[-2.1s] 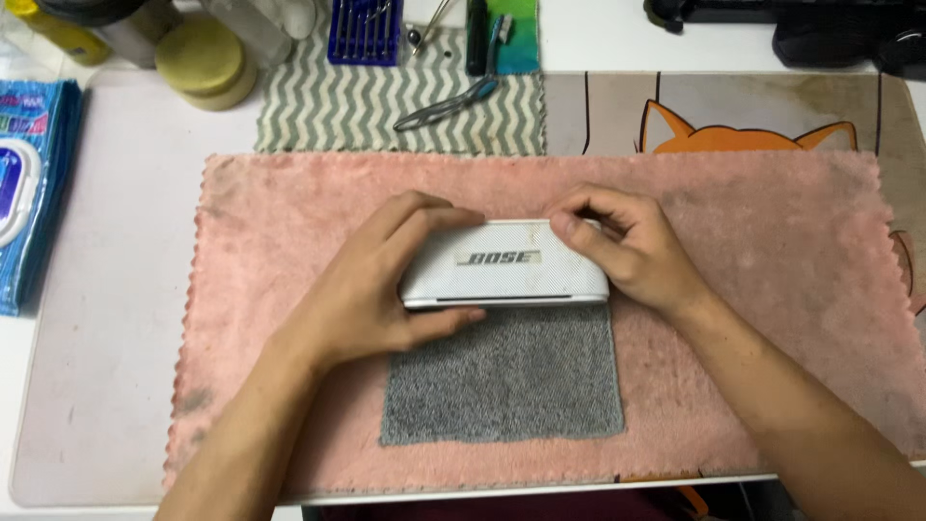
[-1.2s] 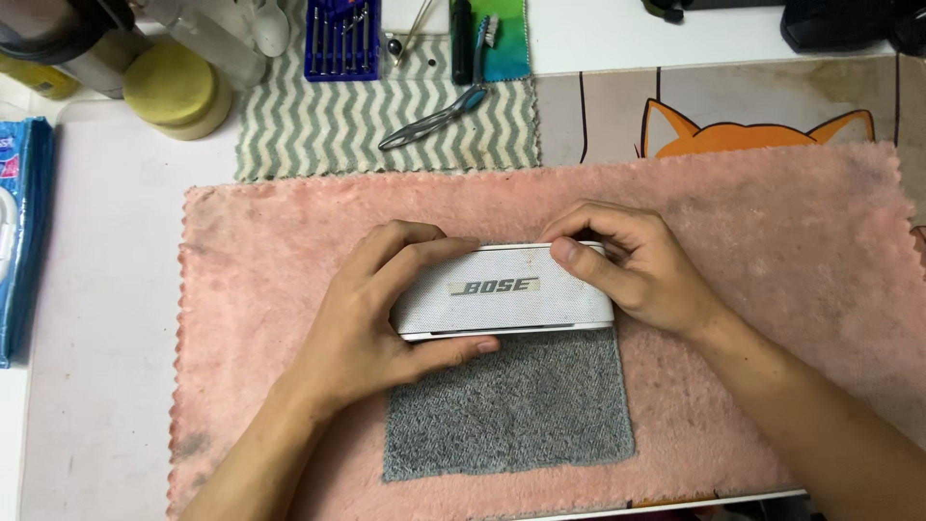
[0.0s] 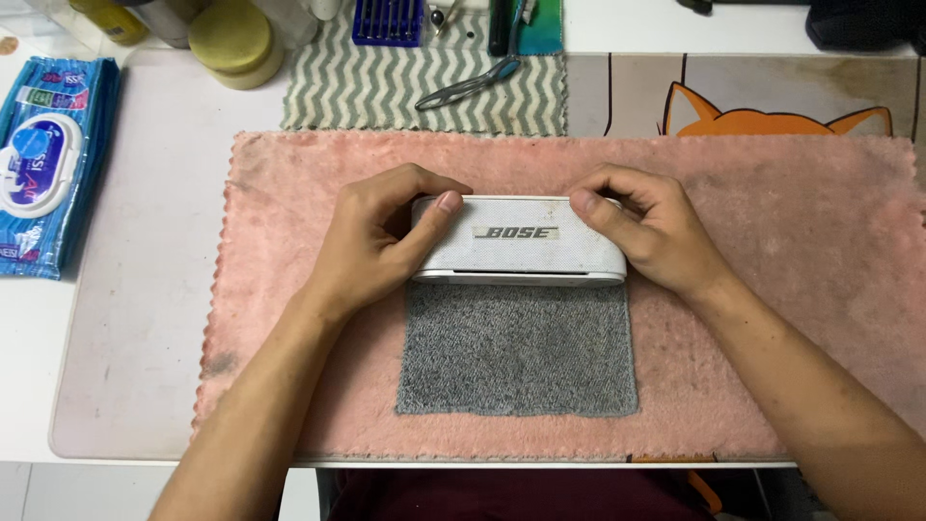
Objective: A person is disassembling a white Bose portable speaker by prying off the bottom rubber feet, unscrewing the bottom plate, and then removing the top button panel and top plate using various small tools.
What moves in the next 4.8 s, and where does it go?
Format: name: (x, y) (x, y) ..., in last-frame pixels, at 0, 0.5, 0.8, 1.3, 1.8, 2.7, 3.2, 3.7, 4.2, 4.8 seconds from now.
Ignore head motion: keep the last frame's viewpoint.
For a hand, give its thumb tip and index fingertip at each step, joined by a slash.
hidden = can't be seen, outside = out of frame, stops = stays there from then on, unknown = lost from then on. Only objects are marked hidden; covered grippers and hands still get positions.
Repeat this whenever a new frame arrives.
white Bose portable speaker: (518, 239) (518, 254) (522, 271) (523, 220) (518, 226) (518, 226) (518, 226) (518, 226) (518, 225) (522, 145)
left hand: (453, 199)/(468, 197) (475, 258)/(466, 216) (478, 313)/(460, 240) (472, 279)/(448, 155) (377, 140)/(426, 131) (414, 155)/(432, 143) (417, 157)/(433, 145) (419, 161)/(435, 149) (458, 279)/(460, 178) (460, 190)/(429, 88)
right hand: (577, 193)/(562, 204) (557, 272)/(557, 215) (576, 302)/(569, 248) (576, 274)/(599, 167) (634, 145)/(604, 147) (601, 155)/(594, 162) (601, 156)/(594, 162) (601, 155)/(594, 165) (578, 290)/(572, 176) (571, 191)/(609, 88)

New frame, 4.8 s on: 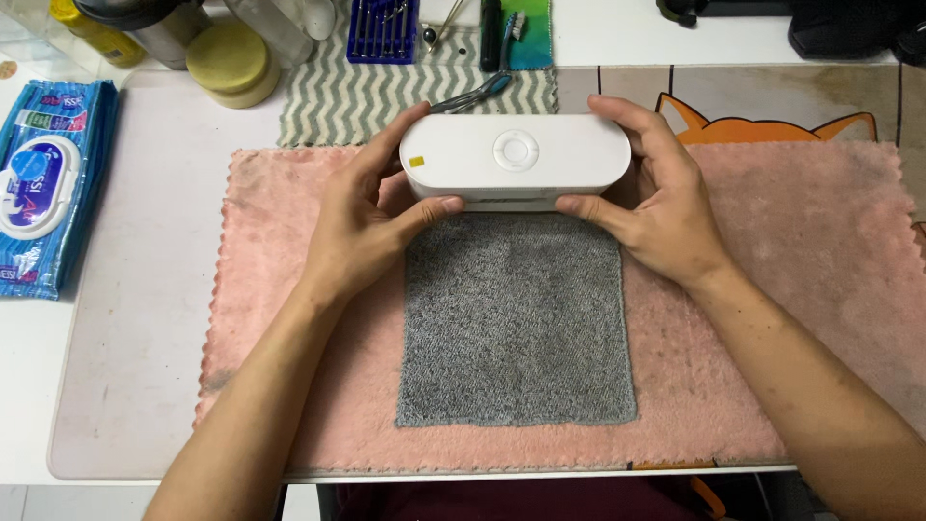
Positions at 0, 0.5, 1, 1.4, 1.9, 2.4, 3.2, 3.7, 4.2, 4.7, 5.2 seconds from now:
small grey cloth: (515, 316) (515, 316) (520, 339) (522, 357) (538, 414) (568, 466) (514, 350) (506, 350) (513, 369) (493, 424) outside
left hand: (455, 206)/(423, 108) (412, 221)/(387, 162) (421, 246)/(406, 229) (427, 252)/(413, 253) (419, 243)/(421, 210) (394, 409)/(392, 384) (403, 319)/(396, 316) (398, 318)/(405, 294) (390, 319)/(399, 306) (374, 238)/(371, 224) (514, 321)/(491, 241)
right hand: (565, 205)/(598, 105) (622, 204)/(634, 152) (601, 261)/(606, 234) (614, 262)/(599, 218) (659, 246)/(644, 203) (737, 382)/(707, 362) (608, 285)/(591, 264) (608, 286)/(592, 252) (601, 298)/(602, 283) (637, 342)/(600, 324) (548, 349)/(533, 330)

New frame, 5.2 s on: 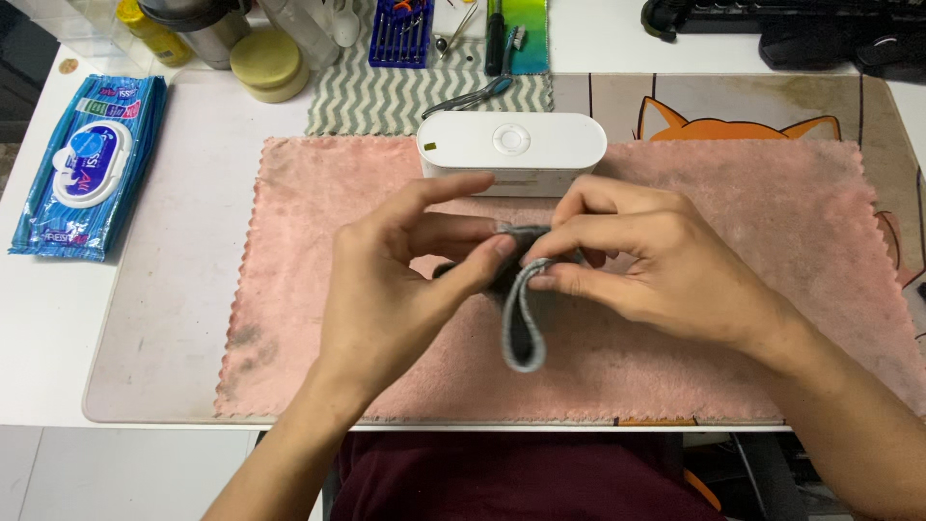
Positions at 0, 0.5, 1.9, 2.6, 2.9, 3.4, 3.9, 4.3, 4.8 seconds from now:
small grey cloth: (518, 282) (508, 297) (502, 276) (531, 259) (538, 229) (595, 213) (635, 64) (612, 97) (612, 97)
left hand: (508, 247)/(491, 182) (522, 262)/(515, 190) (475, 256)/(463, 179) (524, 272)/(508, 195) (498, 210)/(472, 158) (521, 232)/(494, 221) (188, 215)/(181, 216) (156, 281)/(146, 281) (204, 293)/(188, 291)
right hand: (538, 282)/(525, 265) (529, 270)/(540, 261) (508, 306)/(546, 267) (537, 255)/(545, 239) (569, 214)/(566, 206) (632, 168)/(629, 169) (658, 22)/(682, 8) (645, 60)/(654, 35) (624, 76)/(646, 66)

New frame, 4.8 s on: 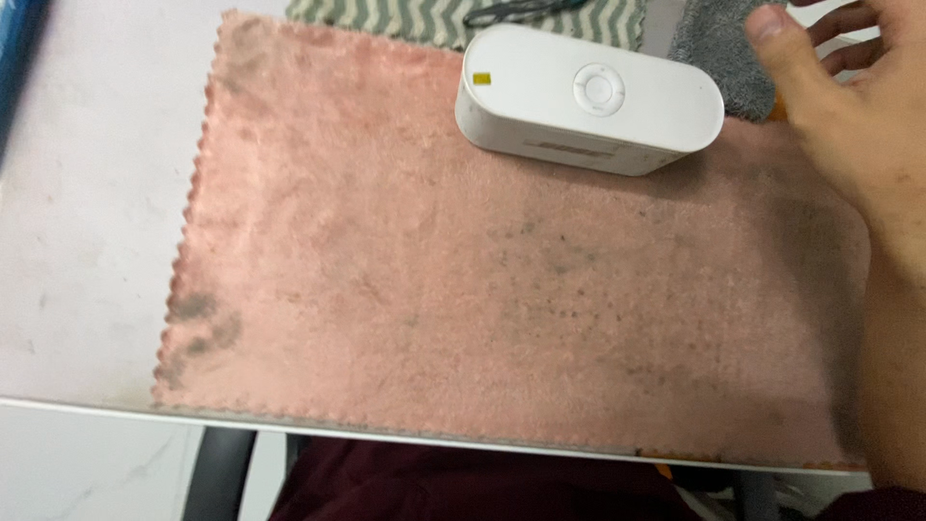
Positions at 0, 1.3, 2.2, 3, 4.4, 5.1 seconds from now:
white Bose portable speaker: (587, 103) (587, 103) (587, 103) (589, 106) (600, 158) (582, 161)
small metal precision screwdriver: (405, 0) (405, 0) outside (826, 25) (739, 141) hidden
right hand: (766, 15)/(798, 5) outside outside outside (771, 125)/(661, 135) (746, 133)/(682, 215)

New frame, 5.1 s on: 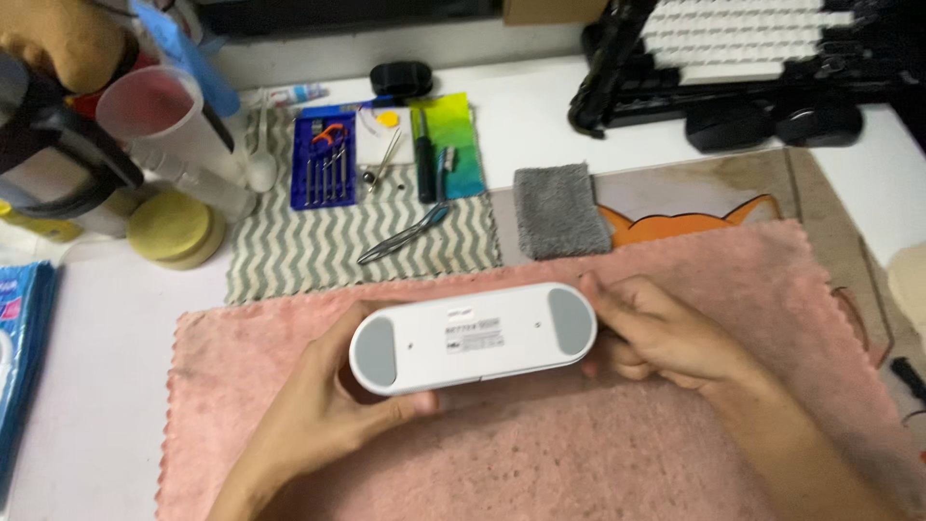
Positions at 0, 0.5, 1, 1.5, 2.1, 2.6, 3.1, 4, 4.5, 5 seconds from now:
white Bose portable speaker: (473, 339) (477, 350) (482, 369) (482, 375) (468, 388) stops
small metal precision screwdriver: hidden hidden hidden (573, 249) (424, 399) (403, 396) (410, 385) (413, 387) (341, 237) (307, 164)
left hand: (437, 408)/(424, 312) (444, 415)/(428, 341) (446, 434)/(435, 357) (438, 450)/(423, 365) (416, 463)/(417, 387) (422, 460)/(420, 398) (424, 458)/(420, 395) (420, 460)/(416, 398) (403, 468)/(404, 293) (394, 466)/(422, 325)
right hand: (584, 281)/(575, 350) (567, 293)/(588, 378) (566, 301)/(604, 374) (592, 284)/(583, 244) (431, 392)/(420, 391) (395, 407)/(395, 391) (400, 398)/(399, 385) (397, 408)/(405, 398) (410, 274)/(391, 281) (291, 145)/(295, 111)

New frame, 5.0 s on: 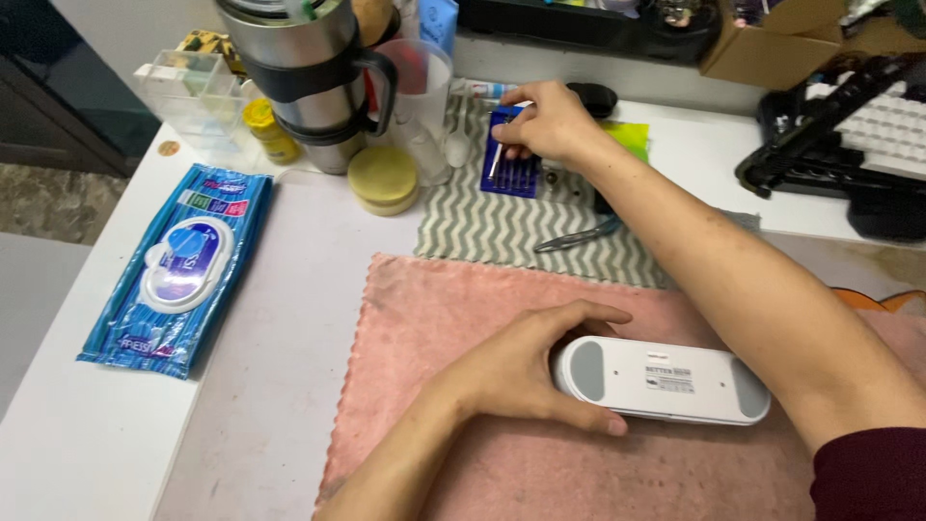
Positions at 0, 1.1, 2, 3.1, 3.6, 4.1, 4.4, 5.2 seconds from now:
thin metal precision screwdriver: (504, 171) (504, 171) (503, 169) (543, 117) (542, 129) (522, 151) (516, 160) (486, 220)
left hand: (612, 431)/(626, 319) (615, 432)/(630, 339) (614, 433)/(631, 343) (614, 433)/(632, 343) (615, 432)/(633, 346) (613, 431)/(631, 343) (615, 433)/(631, 344) (499, 237)/(508, 236)
right hand: (492, 135)/(497, 107) (491, 145)/(502, 135) (497, 161)/(498, 155) (536, 111)/(537, 112) (534, 125)/(539, 132) (515, 145)/(520, 142) (505, 158)/(516, 147) (502, 145)/(513, 140)

